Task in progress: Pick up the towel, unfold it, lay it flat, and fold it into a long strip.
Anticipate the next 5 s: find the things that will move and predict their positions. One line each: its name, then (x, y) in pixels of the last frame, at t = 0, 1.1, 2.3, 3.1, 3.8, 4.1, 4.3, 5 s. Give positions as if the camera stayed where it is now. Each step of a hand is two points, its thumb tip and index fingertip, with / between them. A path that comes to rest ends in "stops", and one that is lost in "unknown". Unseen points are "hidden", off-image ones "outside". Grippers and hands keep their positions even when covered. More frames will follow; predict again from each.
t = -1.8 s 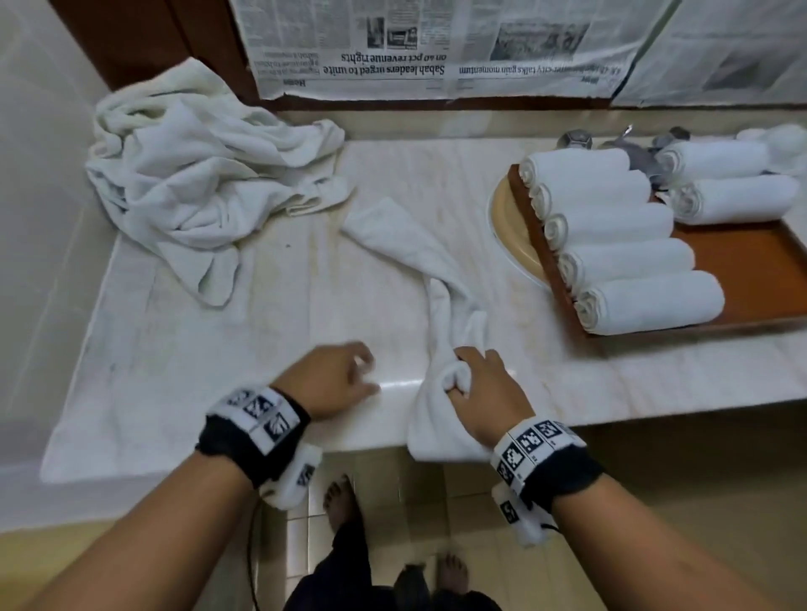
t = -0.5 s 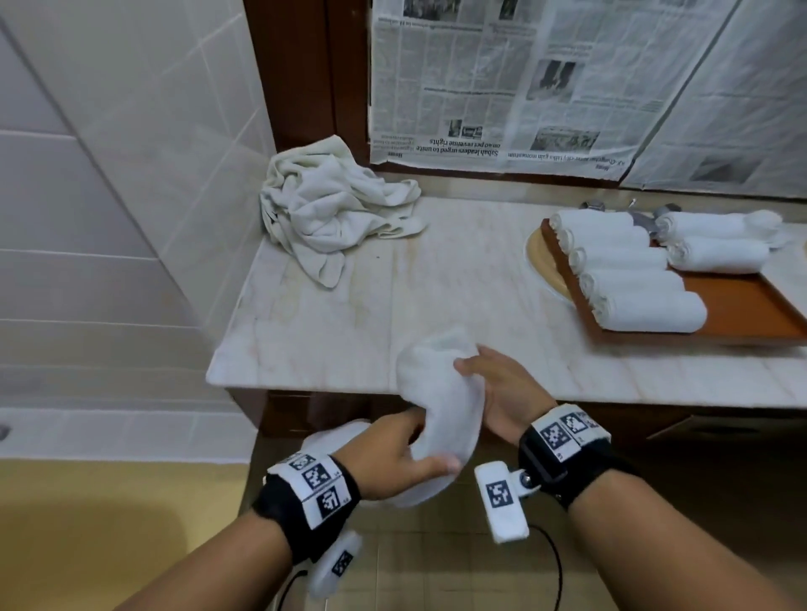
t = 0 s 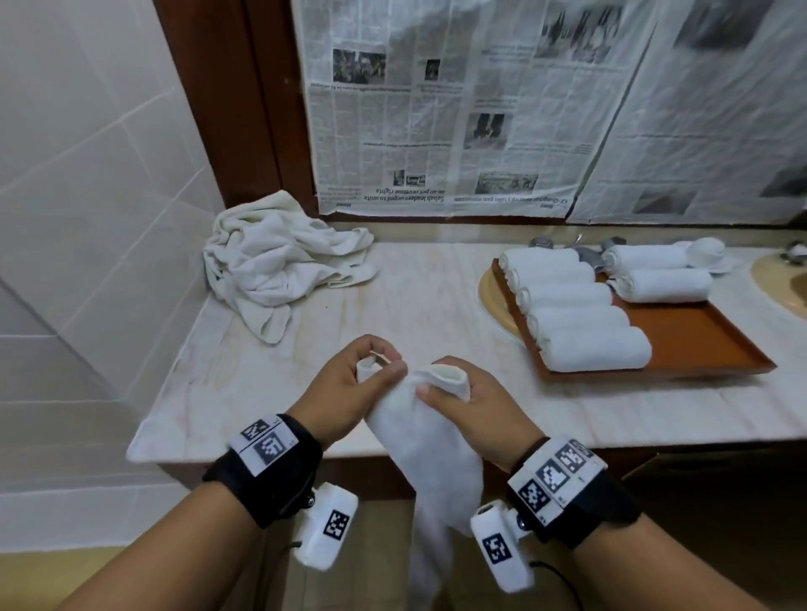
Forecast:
white hand towel: (431, 460) (430, 437) (409, 368) (398, 374) (409, 339) (409, 329) (405, 325) (404, 337)
pile of crumpled white towels: (277, 258) (277, 258) (277, 258) (268, 246) (268, 249) (259, 244) (264, 260) (264, 260)
left hand: (406, 363)/(401, 360) (359, 337)/(349, 347) (388, 347)/(379, 315) (283, 280)/(279, 271) (373, 291)/(367, 263) (351, 270)/(326, 253) (381, 262)/(376, 255) (358, 281)/(349, 265)
right hand: (424, 381)/(425, 381) (522, 400)/(538, 399) (427, 346)/(437, 311) (425, 333)/(436, 302) (421, 301)/(443, 276) (417, 286)/(445, 277) (408, 266)/(419, 254) (432, 276)/(446, 264)

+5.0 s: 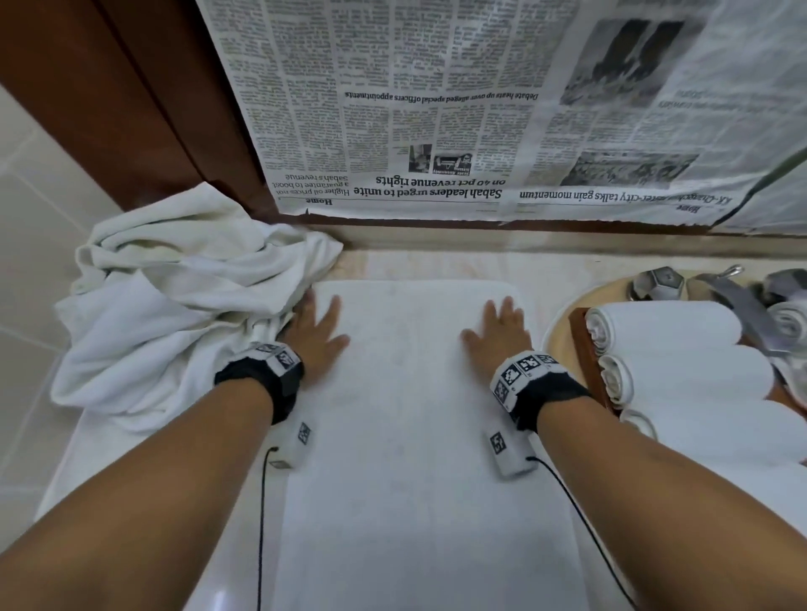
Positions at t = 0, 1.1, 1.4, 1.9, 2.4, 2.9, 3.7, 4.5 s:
white hand towel: (416, 441) (412, 472) (416, 482) (415, 505) (422, 524) (436, 562) (437, 578) (418, 505)
left hand: (346, 336)/(332, 299) (386, 431)/(375, 382) (360, 439)/(342, 393) (387, 503)/(382, 447) (418, 574)/(402, 504) outside outside/(353, 585) (316, 527)/(271, 466)
right hand: (467, 332)/(491, 302) (440, 460)/(451, 399) (475, 468)/(501, 409) (458, 518)/(482, 455) (467, 588)/(484, 512) outside outside/(543, 589) (512, 515)/(536, 456)

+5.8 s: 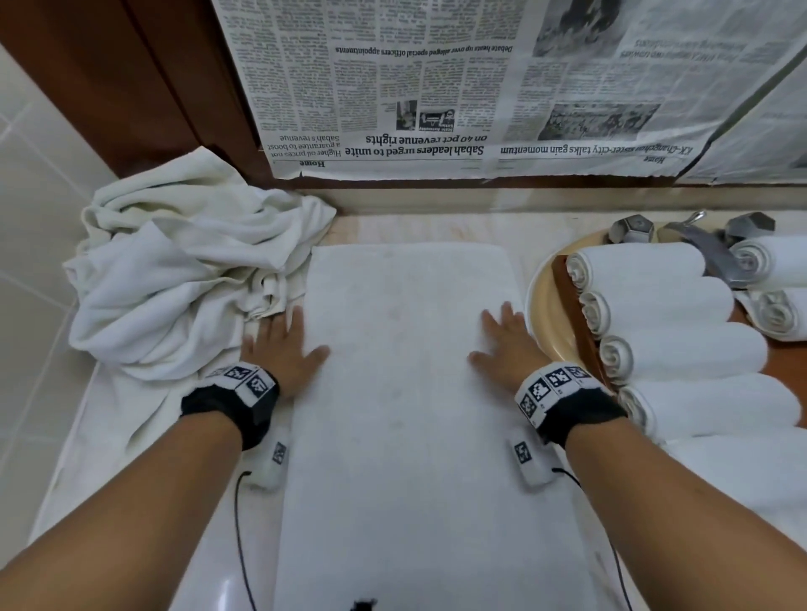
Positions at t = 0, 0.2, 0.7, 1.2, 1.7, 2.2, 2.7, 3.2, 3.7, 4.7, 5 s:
white hand towel: (414, 416) (417, 425) (430, 452) (443, 497) (442, 501) (450, 533) (391, 534) (383, 515) (389, 493) (392, 488) (396, 479)
left hand: (328, 349)/(299, 308) (397, 430)/(374, 363) (417, 563)/(387, 481) outside/(402, 553) outside/(331, 555) outside/(351, 565) (313, 507)/(350, 532) (345, 438)/(322, 423) (343, 379)/(326, 402) (354, 416)/(326, 404) (314, 509)/(313, 477)
right hand: (471, 354)/(484, 312) (449, 416)/(454, 363) (496, 566)/(493, 489) outside/(533, 568) (553, 594)/(566, 575) outside outside/(355, 546) (392, 404)/(368, 361) (412, 354)/(418, 354) (414, 391)/(414, 350) (415, 356)/(422, 320)

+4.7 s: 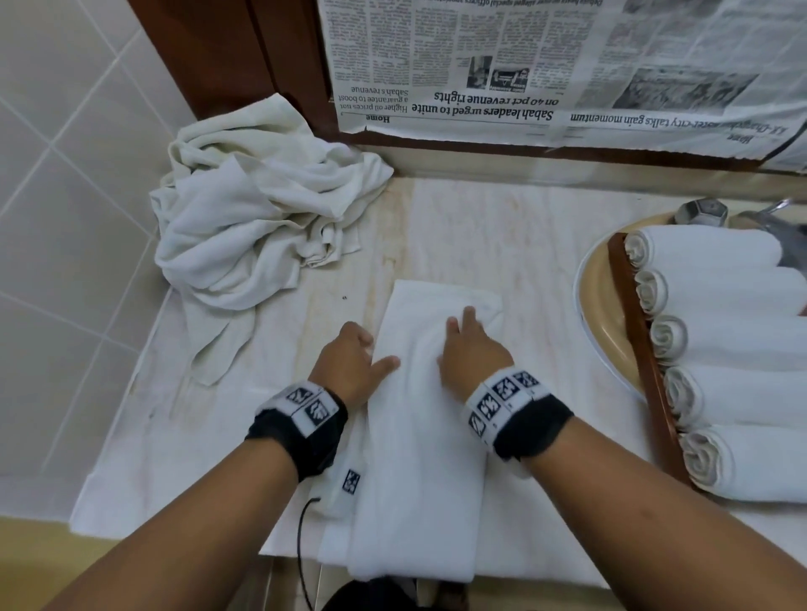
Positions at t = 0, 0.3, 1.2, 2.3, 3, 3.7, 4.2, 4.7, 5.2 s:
white hand towel: (425, 435) (429, 427) (459, 371) (479, 415) (484, 418) (483, 419) (519, 556) (500, 498) (489, 456)
left hand: (396, 362)/(371, 349) (353, 439)/(354, 412) (451, 291)/(457, 272) (403, 542)/(422, 483) (391, 548)/(403, 532) (360, 578)/(404, 523) outside (466, 500)/(461, 468) (452, 405)/(431, 400)
right hand: (454, 349)/(457, 311) (458, 317)/(468, 285) (476, 423)/(472, 379) (472, 516)/(476, 482) (482, 581)/(473, 515) (525, 602)/(491, 551) (559, 579)/(556, 609) (544, 486)/(532, 482) (523, 413)/(534, 414)

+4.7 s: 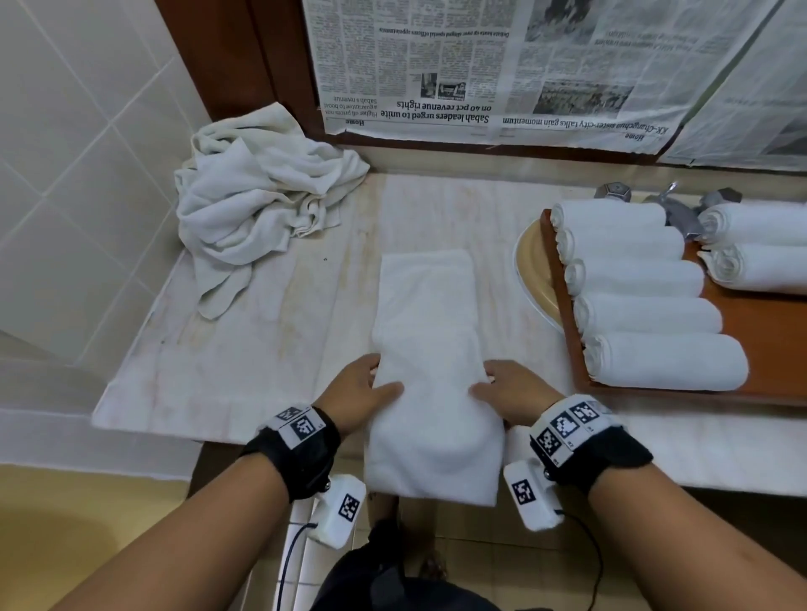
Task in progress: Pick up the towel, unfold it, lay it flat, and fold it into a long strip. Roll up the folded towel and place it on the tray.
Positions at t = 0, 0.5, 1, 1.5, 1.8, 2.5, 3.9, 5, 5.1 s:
white hand towel: (431, 375) (431, 362) (430, 337) (429, 341) (421, 331) (428, 357) (426, 365) (427, 354) (425, 354)
left hand: (406, 380)/(404, 359) (404, 326)/(390, 329) (392, 271)/(392, 260) (392, 287)/(380, 278) (413, 341)/(411, 319) (398, 459)/(370, 396) (382, 423)/(392, 404) (402, 461)/(395, 384) (399, 464)/(393, 388)
right hand: (471, 377)/(464, 378) (461, 333)/(471, 337) (472, 268)/(464, 261) (467, 285)/(476, 270) (432, 343)/(434, 321) (460, 472)/(483, 412) (484, 444)/(468, 414) (453, 465)/(448, 397) (452, 472)/(449, 401)

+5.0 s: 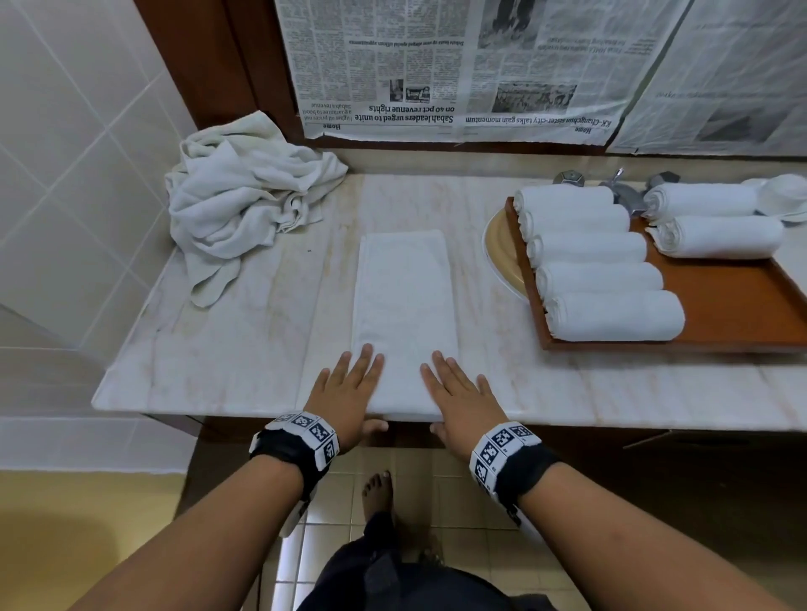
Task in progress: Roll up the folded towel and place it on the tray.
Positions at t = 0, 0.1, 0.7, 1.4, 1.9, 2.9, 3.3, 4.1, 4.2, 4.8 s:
white hand towel: (405, 324) (403, 324) (403, 328) (401, 321) (401, 324) (396, 329) (398, 330) (395, 337) stops
left hand: (387, 423)/(378, 354) (384, 426)/(376, 357) (368, 434)/(376, 397) (361, 384)/(361, 392) (354, 395)/(360, 387) (364, 373)/(359, 374) (359, 359)/(354, 353) (366, 356)/(356, 358) (364, 356)/(358, 364) (366, 340)/(354, 373)
right hand: (434, 423)/(426, 361) (433, 430)/(427, 364) (446, 420)/(444, 406) (446, 399)/(434, 391) (439, 395)/(435, 385) (440, 374)/(436, 369) (432, 385)/(428, 369) (421, 398)/(423, 374) (421, 394)/(424, 376) (424, 363)/(433, 374)

